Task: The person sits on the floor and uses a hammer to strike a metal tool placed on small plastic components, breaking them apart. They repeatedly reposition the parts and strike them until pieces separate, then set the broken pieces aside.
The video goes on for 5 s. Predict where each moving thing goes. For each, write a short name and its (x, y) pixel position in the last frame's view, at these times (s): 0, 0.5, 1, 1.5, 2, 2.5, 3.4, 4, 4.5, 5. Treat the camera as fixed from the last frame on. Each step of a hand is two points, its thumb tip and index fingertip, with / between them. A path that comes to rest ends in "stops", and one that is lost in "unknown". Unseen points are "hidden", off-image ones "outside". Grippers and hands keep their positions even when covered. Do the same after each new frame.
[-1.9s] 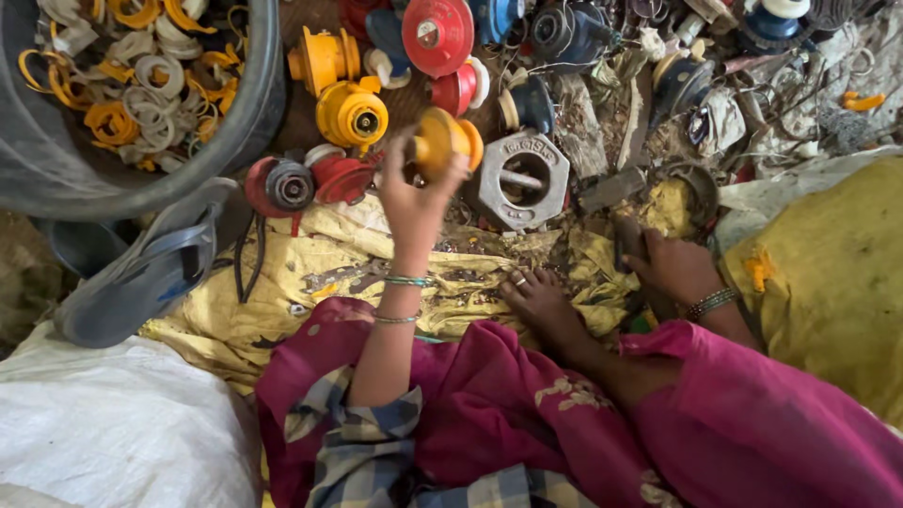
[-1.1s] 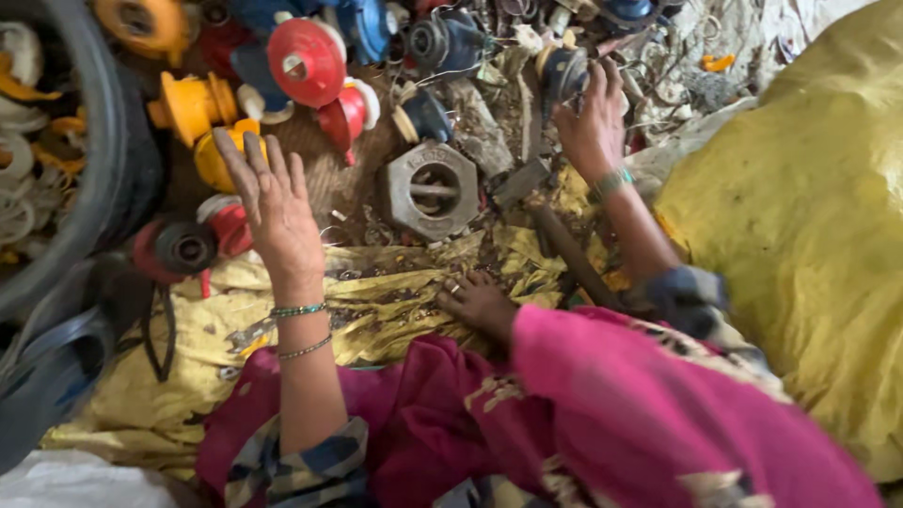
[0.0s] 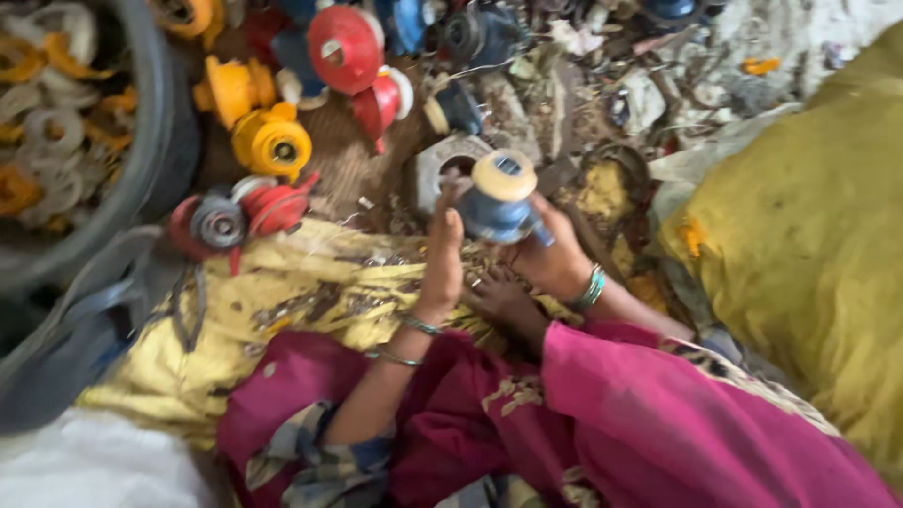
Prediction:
blue gas regulator: (499, 206) (428, 213) (413, 217) (414, 215) (423, 205) stops
hammer with wooden handle: (562, 179) (562, 179) (561, 203) (557, 205) (535, 205) (541, 190) (498, 178) (490, 190) (472, 178) (479, 178)
left hand: (454, 214)/(454, 180) (396, 202)/(410, 180) (383, 192)/(384, 191) (373, 200)/(387, 188) (389, 189)/(403, 180) (384, 176)/(397, 173) (395, 170)/(398, 178) (387, 164)/(395, 173) (382, 157)/(388, 177) (388, 158)/(395, 174)
right hand: (526, 184)/(490, 187) (510, 266)/(504, 227) (474, 307)/(456, 292) (475, 309)/(463, 291) (522, 264)/(542, 228) (537, 243)/(555, 199) (515, 225)/(531, 197) (514, 232)/(528, 192) (501, 225)/(514, 193) (510, 223)/(522, 191)

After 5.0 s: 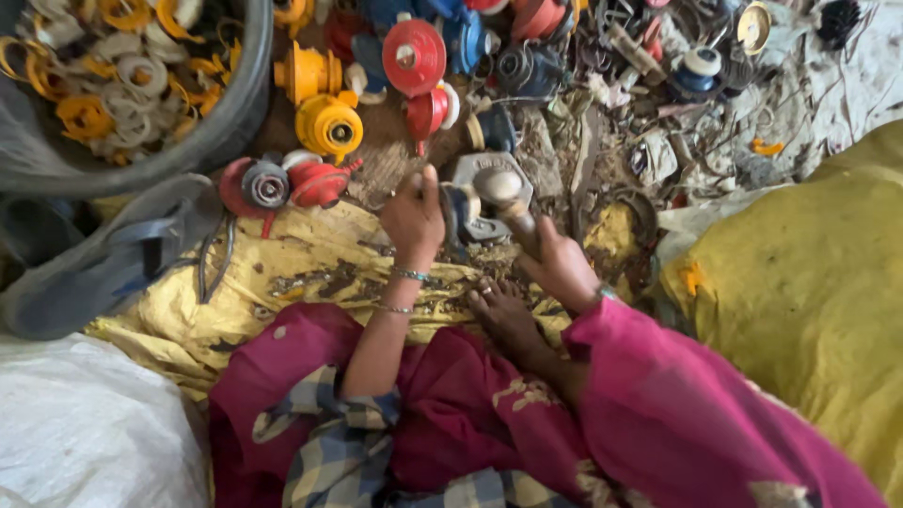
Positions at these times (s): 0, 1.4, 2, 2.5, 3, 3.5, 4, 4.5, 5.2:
blue gas regulator: (453, 210) (458, 213) (450, 213) (451, 212) (453, 212) (452, 216) (450, 216) (450, 217) (438, 221)
hammer with wooden handle: (508, 199) (540, 194) (549, 198) (540, 192) (516, 218) (501, 218) (598, 220) (572, 214) (570, 213)
left hand: (430, 169)/(431, 187) (442, 192)/(441, 195) (436, 198)/(434, 193) (435, 195)/(435, 192) (443, 203)/(439, 195) (440, 200)/(437, 199) (434, 197)/(433, 197) (433, 197)/(432, 199) (391, 190)/(419, 198)
right hand: (527, 251)/(542, 224) (533, 253)/(555, 220) (538, 258)/(555, 233) (531, 251)/(553, 227) (522, 261)/(538, 231) (520, 269)/(526, 238) (555, 252)/(576, 224) (553, 264)/(569, 234) (567, 245)/(579, 232)

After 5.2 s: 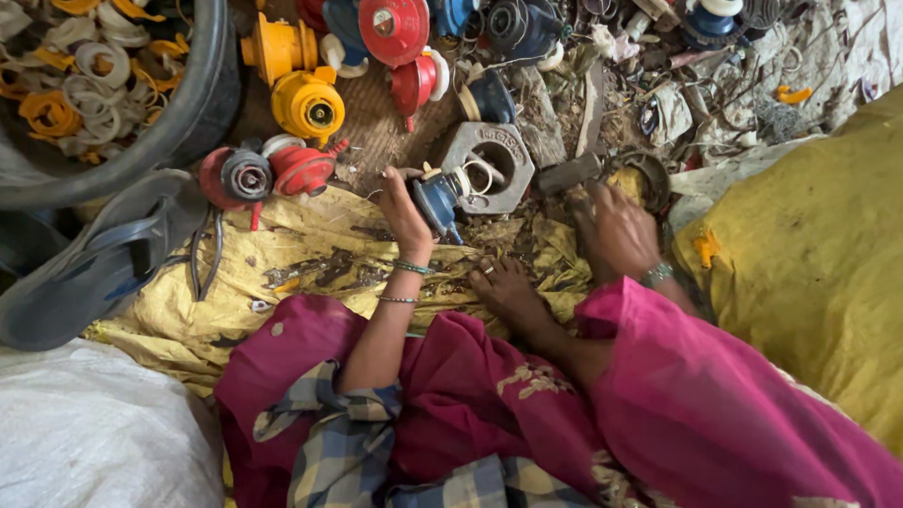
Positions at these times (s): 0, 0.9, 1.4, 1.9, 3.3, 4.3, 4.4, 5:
blue gas regulator: (437, 200) (444, 201) (435, 188) (427, 182) (352, 175) (369, 171) stops
hammer with wooden handle: (576, 186) (523, 245) stops
white plastic ring: (477, 178) (472, 178) (469, 177) (469, 177) (469, 177) (469, 177) (469, 177) (404, 136)
left hand: (386, 170)/(416, 177) (379, 160)/(418, 175) (368, 156)/(402, 160) (364, 158)/(393, 156) (268, 154)/(298, 145) (288, 150)/(314, 138) (288, 149)/(318, 134) (299, 149)/(316, 132)
right hand: (575, 217)/(587, 202) (505, 202)/(490, 163) (517, 235)/(503, 205) outside (512, 152)/(508, 156) (413, 142)/(397, 103) (449, 172)/(447, 146) (446, 151)/(446, 133)

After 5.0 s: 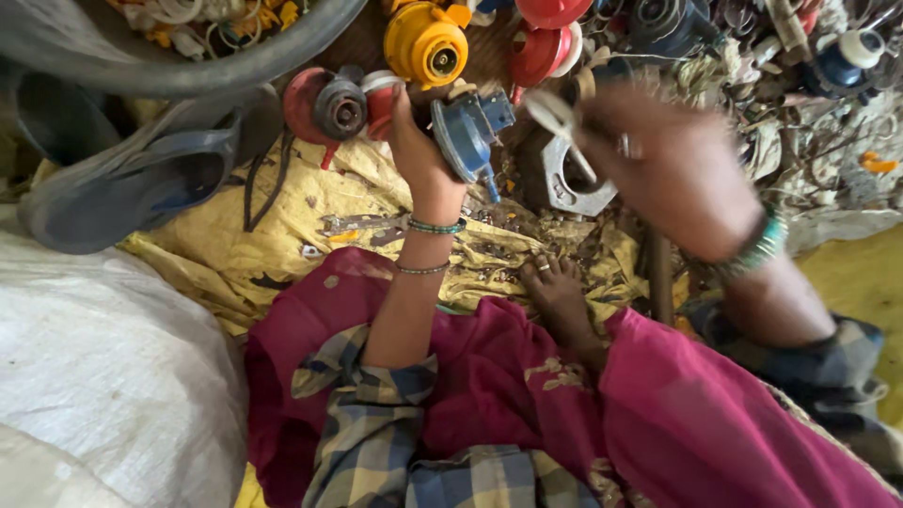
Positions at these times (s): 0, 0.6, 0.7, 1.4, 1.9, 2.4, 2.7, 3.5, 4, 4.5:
blue gas regulator: (470, 133) (507, 184) (510, 186) (575, 243) (604, 231) (621, 204) (690, 207) (712, 213) (650, 212) (673, 213)
left hand: (398, 89)/(421, 75) (451, 99)/(514, 136) (459, 105)/(516, 136) (580, 166)/(583, 167) (532, 121)/(535, 115) (517, 109)/(525, 108) (522, 111)/(527, 111) (541, 133)/(540, 134) (574, 205)/(579, 186) (589, 219)/(587, 210)
right hand: (588, 142)/(596, 123) (537, 233)/(559, 172) (538, 238)/(559, 178) (601, 218)/(573, 217) (655, 208)/(616, 195) (595, 205)/(609, 170) (638, 210)/(682, 189) (655, 231)/(721, 217) (700, 204)/(671, 182) (727, 201)/(675, 179)

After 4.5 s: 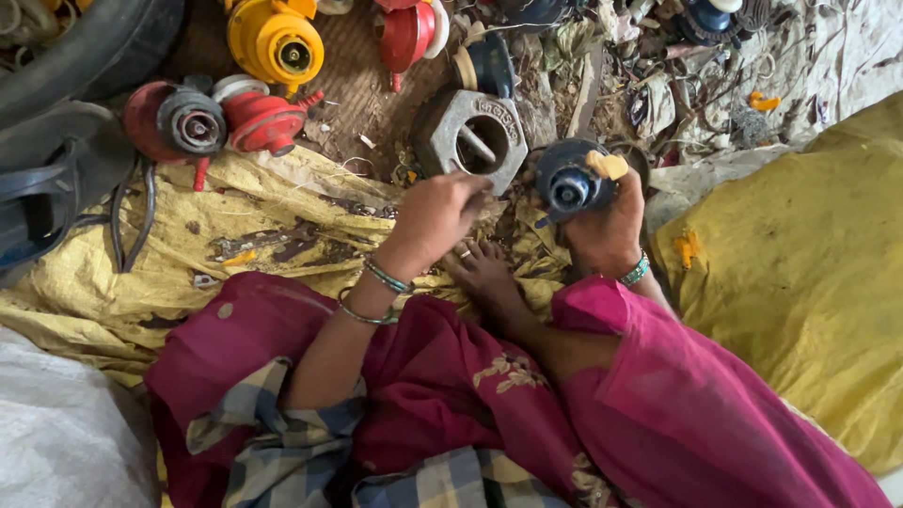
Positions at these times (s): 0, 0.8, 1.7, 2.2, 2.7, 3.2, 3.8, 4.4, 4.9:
blue gas regulator: (573, 181) (598, 180) (509, 177) (430, 155) (424, 159) (422, 204) (404, 178) (414, 180) (432, 168)
hammer with wooden handle: (582, 171) (582, 171) (582, 171) (582, 171) (582, 171) (602, 172) (592, 177) (571, 204) (563, 200)
left hand: (494, 199)/(493, 190) (479, 191)/(476, 181) (521, 203)/(502, 151) (434, 163)/(428, 154) (420, 170)/(397, 143) (395, 154)/(415, 164) (381, 157)/(383, 156) (385, 153)/(396, 157) (398, 148)/(411, 133)
right hand: (618, 161)/(569, 146) (666, 166)/(606, 140) (556, 164)/(512, 154) (482, 250)/(462, 232) (496, 266)/(488, 246) (550, 255)/(575, 217) (450, 283)/(436, 263) (449, 284)/(434, 262) (459, 283)/(450, 256)

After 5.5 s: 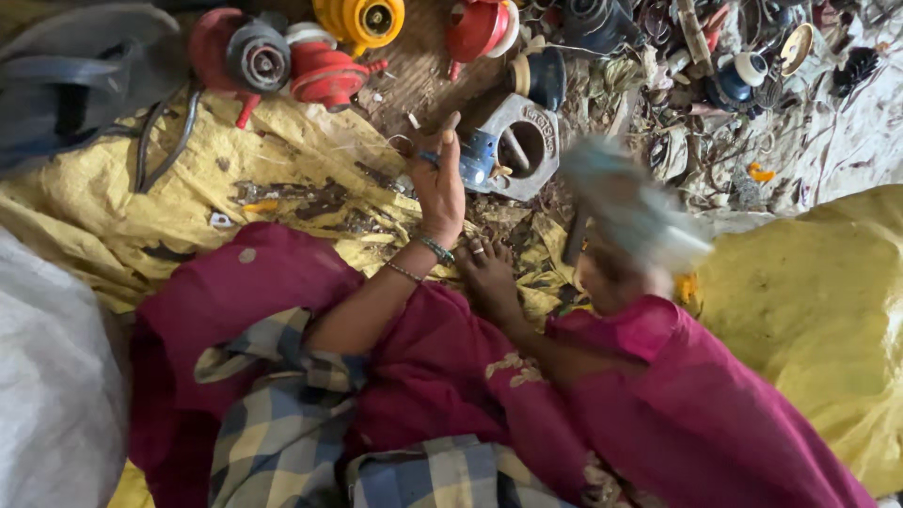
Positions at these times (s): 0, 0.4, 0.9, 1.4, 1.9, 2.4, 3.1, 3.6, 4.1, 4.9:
blue gas regulator: (474, 159) (475, 150) (482, 150) (480, 153) (472, 152) (479, 167) (461, 163) (438, 154) (428, 138) (504, 201)
hammer with wooden handle: (631, 212) (615, 187) (560, 180) (536, 196) (631, 220) (599, 197) (525, 245) stops
left hand: (450, 134)/(455, 118) (447, 126)/(452, 108) (467, 128)/(459, 116) (462, 129)/(452, 118) (453, 133)/(443, 114) (467, 144)/(456, 129) (437, 133)/(440, 112) (397, 120)/(412, 119) (383, 115)/(400, 107) (470, 131)/(515, 116)
right hand: (447, 282)/(458, 248) (447, 278)/(457, 245) (450, 272)/(453, 240) (449, 276)/(452, 247) (451, 285)/(452, 254) (458, 274)/(451, 249) (523, 286)/(524, 262) (526, 229)/(535, 197) (570, 143)/(570, 118) (492, 240)/(516, 179)

